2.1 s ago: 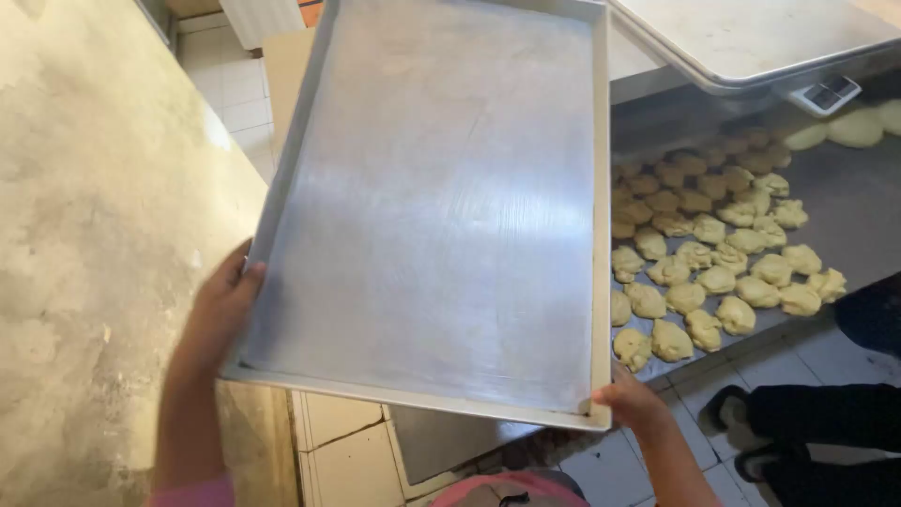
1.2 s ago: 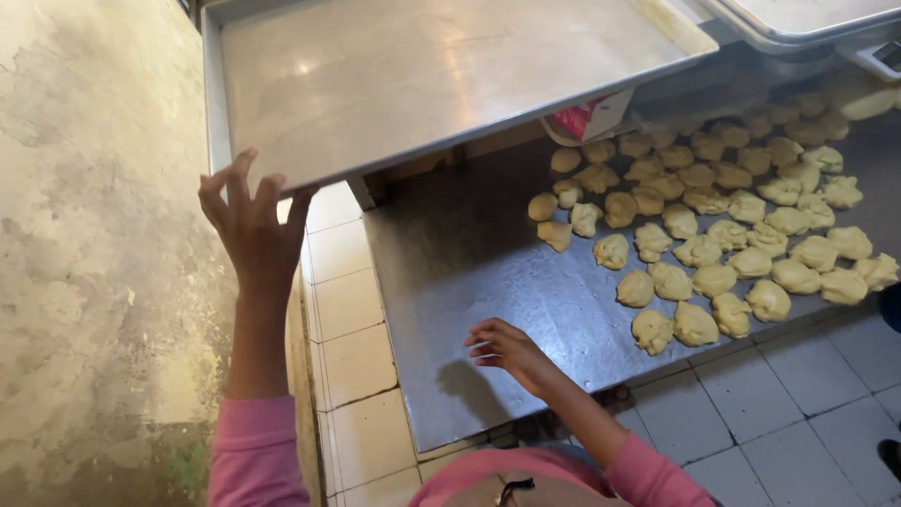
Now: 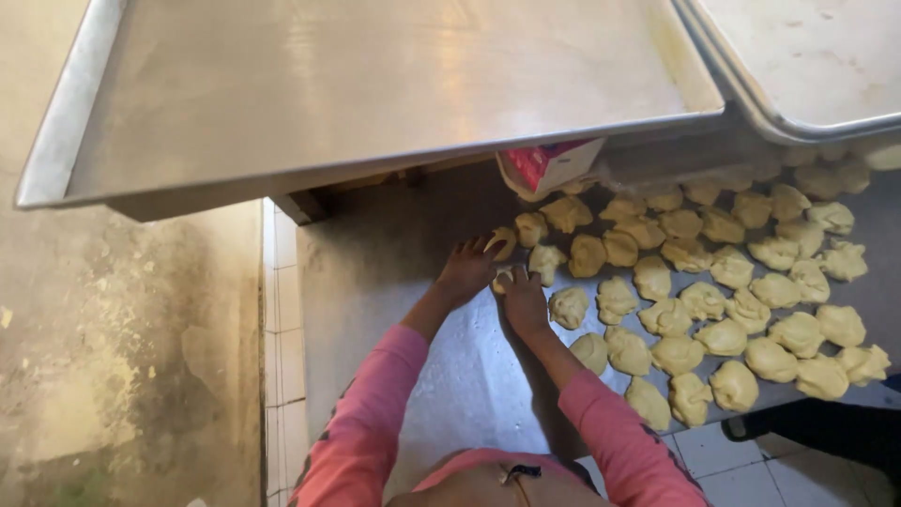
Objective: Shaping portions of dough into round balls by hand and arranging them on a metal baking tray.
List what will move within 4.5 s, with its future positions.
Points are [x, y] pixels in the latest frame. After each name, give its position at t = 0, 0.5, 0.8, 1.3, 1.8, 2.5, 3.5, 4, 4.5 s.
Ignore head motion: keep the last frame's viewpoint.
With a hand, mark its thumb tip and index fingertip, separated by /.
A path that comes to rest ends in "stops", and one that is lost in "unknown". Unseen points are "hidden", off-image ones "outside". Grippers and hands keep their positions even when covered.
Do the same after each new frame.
deep rectangular metal baking tray: [380, 63] [380, 63] [380, 63] [380, 63] [380, 63] [345, 53] [330, 43] stops
rounded yellow dough portion: [501, 244] [491, 243] [366, 320] [391, 412] [388, 437] [388, 437] [366, 441] [382, 420] [383, 411]
rounded yellow dough portion: hidden hidden hidden [511, 374] [513, 400] [513, 400] [495, 434] [446, 427] [456, 412]
left hand: [496, 269]/[505, 243] [493, 251]/[495, 240] [349, 309]/[367, 300] [399, 411]/[393, 388] [261, 310]/[223, 288] [177, 177]/[151, 180] [357, 464]/[376, 446] [405, 425]/[403, 405] [425, 430]/[421, 408]
right hand: [508, 294]/[501, 279] [516, 207]/[525, 211] [535, 232]/[532, 226] [527, 390]/[514, 374] [514, 319]/[507, 294] [630, 326]/[636, 294] [491, 446]/[480, 429] [434, 427]/[437, 411] [431, 416]/[438, 402]

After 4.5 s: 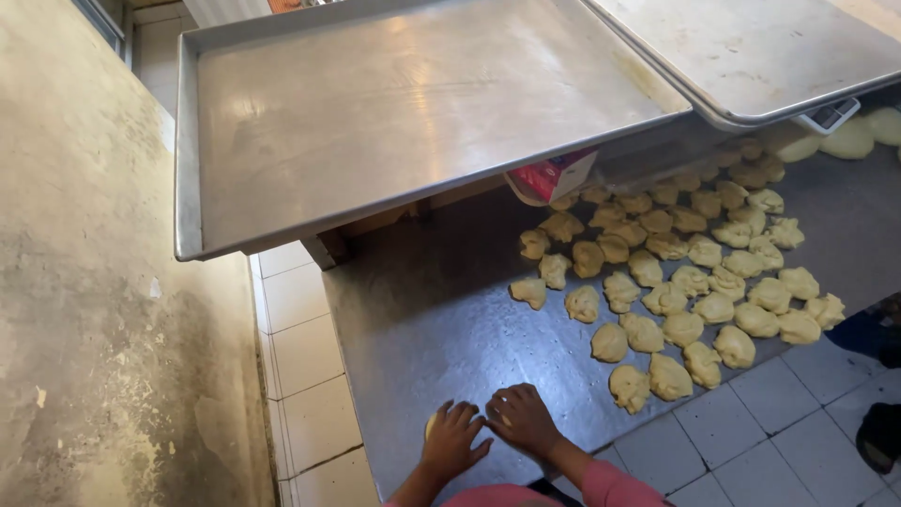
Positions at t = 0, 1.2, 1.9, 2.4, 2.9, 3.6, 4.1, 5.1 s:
rounded yellow dough portion: [442, 428] [444, 407] [433, 386] [443, 408] [437, 411] [439, 409] [423, 400] [435, 383]
rounded yellow dough portion: [515, 410] [517, 388] [519, 366] [514, 396] [527, 391] [519, 396] [533, 391] [509, 370]
left hand: [485, 438]/[478, 418] [478, 400]/[474, 393] [461, 382]/[454, 368] [473, 406]/[470, 396] [458, 431]/[454, 416] [469, 423]/[469, 411] [436, 416]/[433, 390] [470, 380]/[467, 369]
right hand: [491, 421]/[495, 407] [493, 390]/[495, 381] [498, 367]/[506, 357] [488, 401]/[490, 390] [508, 420]/[510, 401] [494, 422]/[492, 405] [521, 410]/[524, 387] [479, 376]/[484, 364]

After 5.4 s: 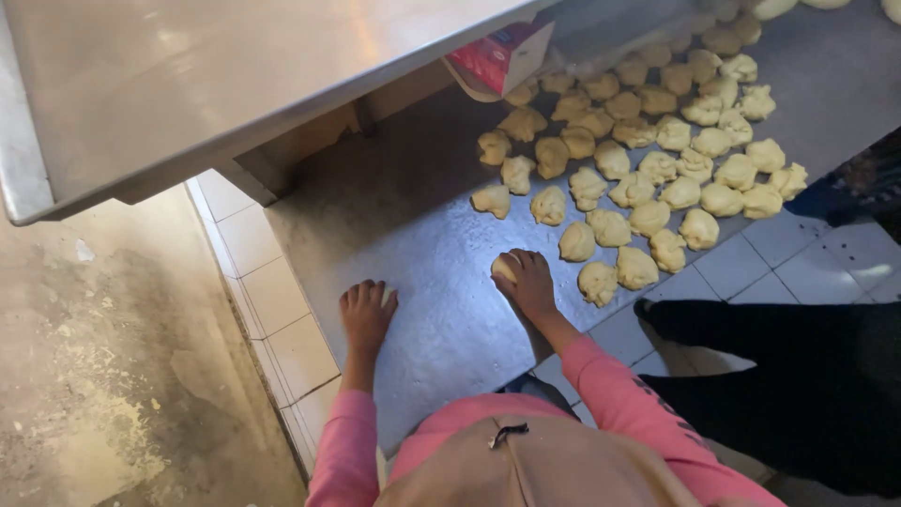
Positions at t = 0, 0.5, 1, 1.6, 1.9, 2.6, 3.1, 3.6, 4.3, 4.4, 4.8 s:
rounded yellow dough portion: [377, 299] [394, 295] [396, 314] [397, 317] [399, 295] [403, 307] [400, 304] [404, 307] [439, 255] [479, 198] outside
rounded yellow dough portion: [508, 269] [492, 270] [498, 282] [516, 291] [499, 269] [506, 275] [515, 258] outside outside outside outside
left hand: [398, 296]/[387, 287] [418, 289]/[411, 282] [436, 305]/[427, 297] [420, 330]/[413, 313] [420, 287]/[413, 280] [423, 300]/[415, 290] [414, 319]/[406, 287] [421, 317]/[418, 294] [450, 267]/[449, 240] [492, 218]/[492, 180] outside
right hand: [491, 281]/[500, 261] [468, 278]/[475, 261] [465, 298]/[471, 286] [495, 313]/[499, 295] [474, 274]/[479, 261] [490, 282]/[494, 255] [508, 259]/[503, 246] outside outside outside [692, 20]/outside

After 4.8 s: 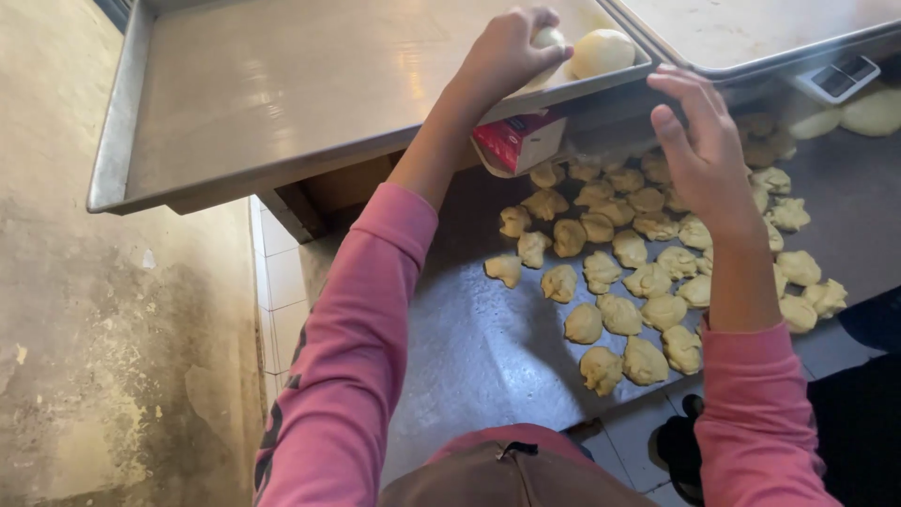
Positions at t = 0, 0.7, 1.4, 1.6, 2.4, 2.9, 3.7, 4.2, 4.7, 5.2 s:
lumpy yellow dough portion: [503, 269] [503, 269] [505, 268] [504, 271] [389, 330] [418, 366] [415, 395] [413, 354] [405, 381] [404, 340]
lumpy pale yellow dough portion: [532, 248] [532, 248] [530, 247] [530, 250] [559, 259] [496, 354] [505, 381] [486, 347] [496, 364] [493, 316]
left hand: [571, 50]/[552, 13] [592, 89]/[572, 61] [516, 289]/[512, 263] [501, 288]/[504, 269] [393, 355]/[391, 324] [431, 377]/[423, 346] [431, 414]/[431, 386] [452, 338]/[443, 312] [419, 399]/[418, 371] [430, 338]/[410, 316]
right hand: [652, 113]/[645, 85] [528, 272]/[529, 259] [527, 263]/[520, 242] [528, 260]/[523, 245] [556, 287]/[553, 266] [492, 344]/[490, 319] [501, 395]/[491, 373] [448, 345]/[443, 325] [491, 387]/[481, 366] [477, 327]/[483, 304]

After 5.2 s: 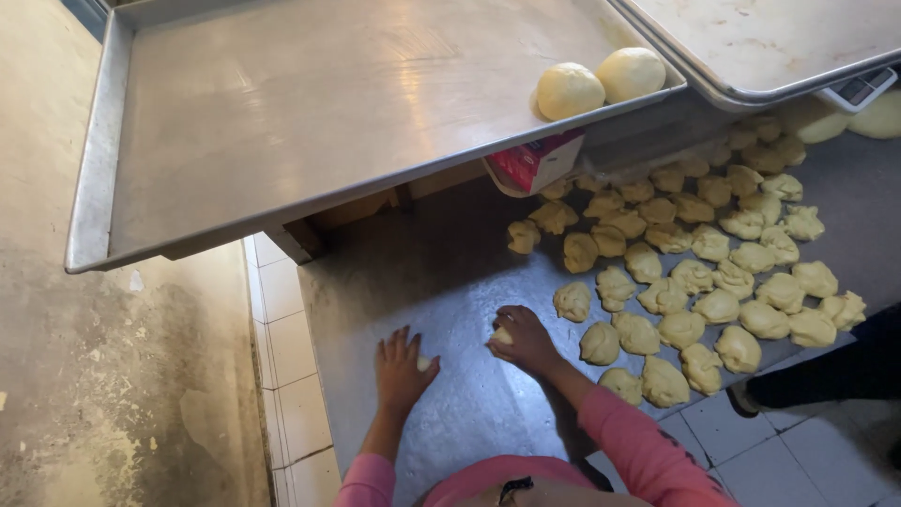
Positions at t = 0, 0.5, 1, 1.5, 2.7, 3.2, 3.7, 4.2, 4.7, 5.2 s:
lumpy yellow dough portion: [414, 362] [419, 380] [398, 365] [414, 353] [413, 376] [427, 364] [430, 397] [419, 367] [432, 380] [427, 395]
lumpy pale yellow dough portion: [505, 335] [509, 359] [510, 340] [476, 327] [500, 355] [483, 347] [514, 370] [526, 341] [502, 358] [515, 367]
left hand: [440, 359]/[419, 337] [457, 372]/[452, 357] [413, 367]/[395, 346] [449, 333]/[435, 312] [422, 392]/[420, 364] [453, 352]/[446, 335] [464, 420]/[464, 400] [440, 369]/[422, 347] [464, 375]/[462, 363] [440, 413]/[439, 385]
right hand: [489, 347]/[494, 323] [470, 364]/[470, 344] [501, 345]/[504, 326] [456, 332]/[462, 313] [493, 374]/[487, 348] [457, 353]/[462, 334] [500, 400]/[502, 375] [513, 342]/[516, 328] [470, 371]/[468, 360] [512, 392]/[505, 366]

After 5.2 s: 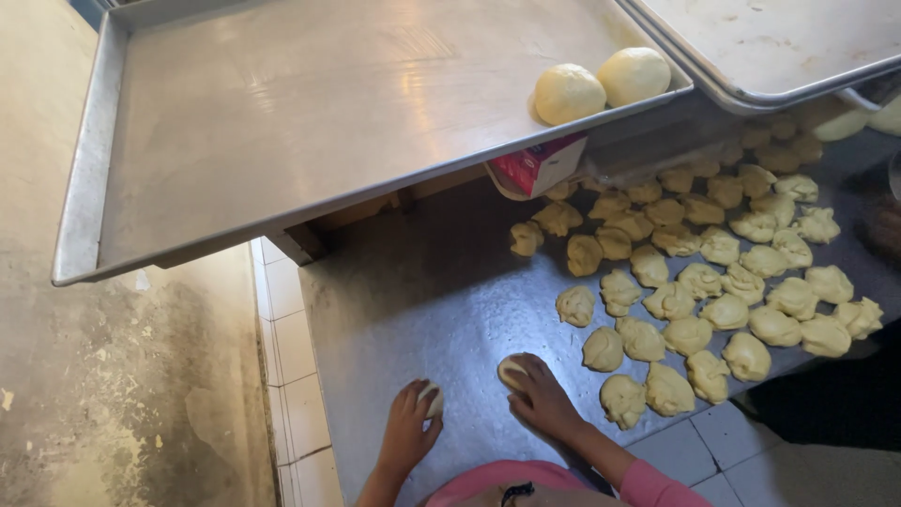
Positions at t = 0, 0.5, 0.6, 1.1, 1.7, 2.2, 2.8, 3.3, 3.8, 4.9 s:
lumpy yellow dough portion: [427, 399] [431, 364] [425, 368] [441, 397] [434, 410] [427, 368] [434, 382] [434, 408] [428, 382] [443, 410]
lumpy pale yellow dough portion: [515, 372] [495, 351] [507, 349] [499, 381] [520, 388] [508, 344] [494, 368] [519, 386] [519, 356] [517, 391]
left hand: [439, 417]/[438, 389] [457, 359]/[443, 344] [447, 362]/[431, 347] [477, 402]/[474, 385] [450, 430]/[450, 410] [447, 365]/[436, 350] [464, 375]/[457, 360] [449, 431]/[450, 409] [448, 387]/[434, 363] [477, 424]/[473, 411]
right hand: [512, 397]/[505, 371] [472, 358]/[482, 348] [487, 359]/[495, 344] [479, 409]/[475, 390] [514, 420]/[507, 396] [487, 354]/[496, 340] [470, 376]/[470, 364] [506, 421]/[498, 405] [508, 364]/[511, 342] [496, 422]/[491, 407]

